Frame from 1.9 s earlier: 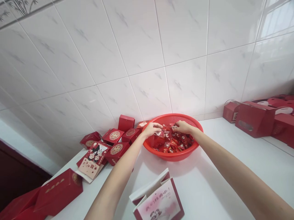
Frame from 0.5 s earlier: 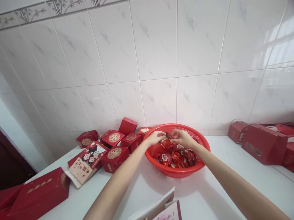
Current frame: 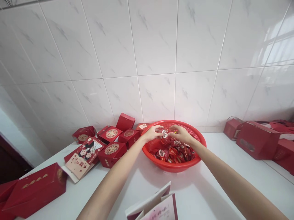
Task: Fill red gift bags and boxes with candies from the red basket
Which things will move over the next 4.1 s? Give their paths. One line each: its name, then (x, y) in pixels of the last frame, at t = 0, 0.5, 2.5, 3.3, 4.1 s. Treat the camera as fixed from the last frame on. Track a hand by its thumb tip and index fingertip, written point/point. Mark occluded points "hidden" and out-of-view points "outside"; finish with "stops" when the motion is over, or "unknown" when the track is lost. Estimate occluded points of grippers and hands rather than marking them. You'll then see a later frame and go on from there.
red plastic candy basket: (174, 145) (174, 145) (174, 145) (174, 144) (170, 138)
handful of red and yellow candy packets: (168, 133) (168, 134) (182, 129) (183, 131) (181, 122)
left hand: (166, 135)/(165, 129) (165, 137)/(166, 127) (174, 137)/(173, 125) (171, 128)/(167, 119) (171, 129)/(170, 117)
right hand: (168, 134)/(167, 131) (167, 136)/(172, 134) (180, 129)/(182, 129) (179, 132)/(180, 129) (177, 121)/(178, 122)

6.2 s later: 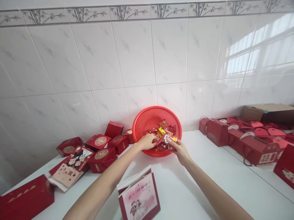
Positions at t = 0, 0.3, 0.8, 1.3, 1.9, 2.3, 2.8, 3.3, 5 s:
red gift bag with pink wedding picture: (139, 196) (139, 196) (139, 196) (139, 196) (160, 174) (162, 177) stops
handful of red and yellow candy packets: (170, 141) (175, 153) (172, 162) (171, 163) (182, 149) (174, 148) (164, 144) (157, 147) hidden
right hand: (168, 139)/(168, 139) (171, 153)/(172, 149) (168, 158)/(167, 157) (168, 159)/(169, 162) (177, 151)/(179, 148) (170, 160)/(168, 148) (157, 146)/(160, 145) (152, 148)/(155, 147) unknown

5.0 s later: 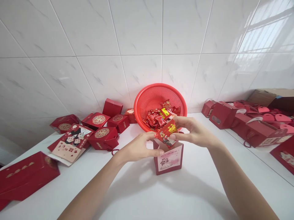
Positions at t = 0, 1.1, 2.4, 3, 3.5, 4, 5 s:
red gift bag with pink wedding picture: (169, 158) (171, 159) (172, 158) (177, 157) (237, 123) (239, 126) (236, 129)
left hand: (165, 153)/(170, 143) (166, 157)/(170, 141) (169, 150)/(173, 135) (170, 148)/(175, 141) (171, 152)/(171, 145) (172, 157)/(167, 159) unknown

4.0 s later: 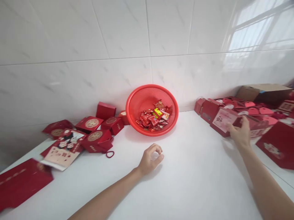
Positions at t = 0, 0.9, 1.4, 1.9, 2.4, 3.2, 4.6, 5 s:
red gift box with gold emblem: hidden outside outside (14, 213) (89, 181) (163, 158) (164, 153) (164, 155)
red gift box with gold emblem: (24, 182) (24, 182) (51, 173) (82, 177) (79, 174) stops
right hand: (225, 120)/(237, 115) (188, 141)/(188, 129) (181, 144)/(182, 133) (181, 146)/(181, 135) (174, 157)/(174, 138) (172, 158)/(170, 144) (176, 149)/(170, 147) (174, 153)/(174, 158)

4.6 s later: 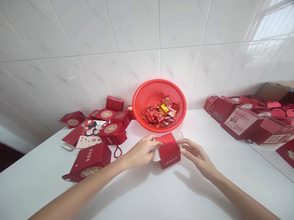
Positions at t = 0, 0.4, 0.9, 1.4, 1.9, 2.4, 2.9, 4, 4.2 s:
red gift box with gold emblem: (168, 151) (168, 152) (166, 149) (164, 147) stops
small bunch of red wrapped candies: hidden hidden hidden hidden hidden hidden (160, 117) (158, 111) (157, 110)
left hand: (151, 151)/(165, 147) (152, 149)/(163, 152) (153, 152)/(159, 128) (150, 151)/(156, 130) (155, 120)/(160, 117) (162, 126)/(164, 112) (163, 120)/(163, 113) (162, 110)/(161, 113) (160, 109)/(158, 111)
right hand: (181, 148)/(175, 145) (179, 151)/(179, 157) (179, 151)/(178, 135) (178, 146)/(175, 134) (187, 138)/(181, 138) (179, 144)/(176, 145) (180, 142)/(177, 143) (167, 111)/(170, 110) (168, 110)/(172, 111)

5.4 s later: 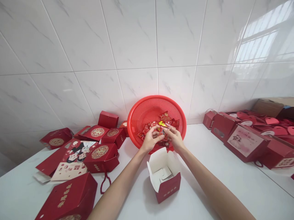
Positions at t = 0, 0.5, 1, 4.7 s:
small bunch of red wrapped candies: (161, 131) (163, 132) (186, 127) hidden
left hand: (165, 136)/(161, 128) (167, 137)/(161, 128) (159, 130)/(158, 127) (206, 144)/(210, 144)
right hand: (164, 128)/(165, 131) (164, 128)/(165, 131) (186, 120)/(186, 121) (174, 161)/(173, 160)

